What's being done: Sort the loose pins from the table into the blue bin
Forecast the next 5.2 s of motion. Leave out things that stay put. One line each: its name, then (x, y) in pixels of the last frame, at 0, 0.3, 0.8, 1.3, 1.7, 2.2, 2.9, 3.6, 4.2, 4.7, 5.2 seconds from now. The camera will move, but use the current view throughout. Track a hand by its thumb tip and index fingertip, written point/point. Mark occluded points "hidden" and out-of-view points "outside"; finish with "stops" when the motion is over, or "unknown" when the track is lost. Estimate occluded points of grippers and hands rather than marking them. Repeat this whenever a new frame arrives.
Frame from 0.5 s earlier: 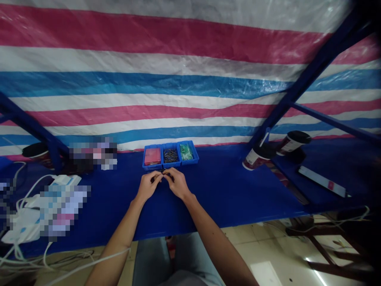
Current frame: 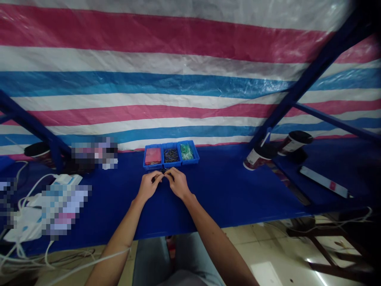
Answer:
small dark metal pin: (164, 175) (164, 174) (167, 171) (176, 160) hidden hidden hidden hidden hidden hidden hidden
small dark metal pin: hidden hidden hidden hidden hidden (173, 173) (167, 175) (165, 175) stops
right hand: (167, 174)/(164, 176) (168, 173)/(167, 178) (172, 169)/(170, 172) (179, 161)/(176, 160) (176, 174)/(175, 174) (176, 175)/(175, 175) (173, 175)/(172, 176) (168, 176)/(166, 176) stops

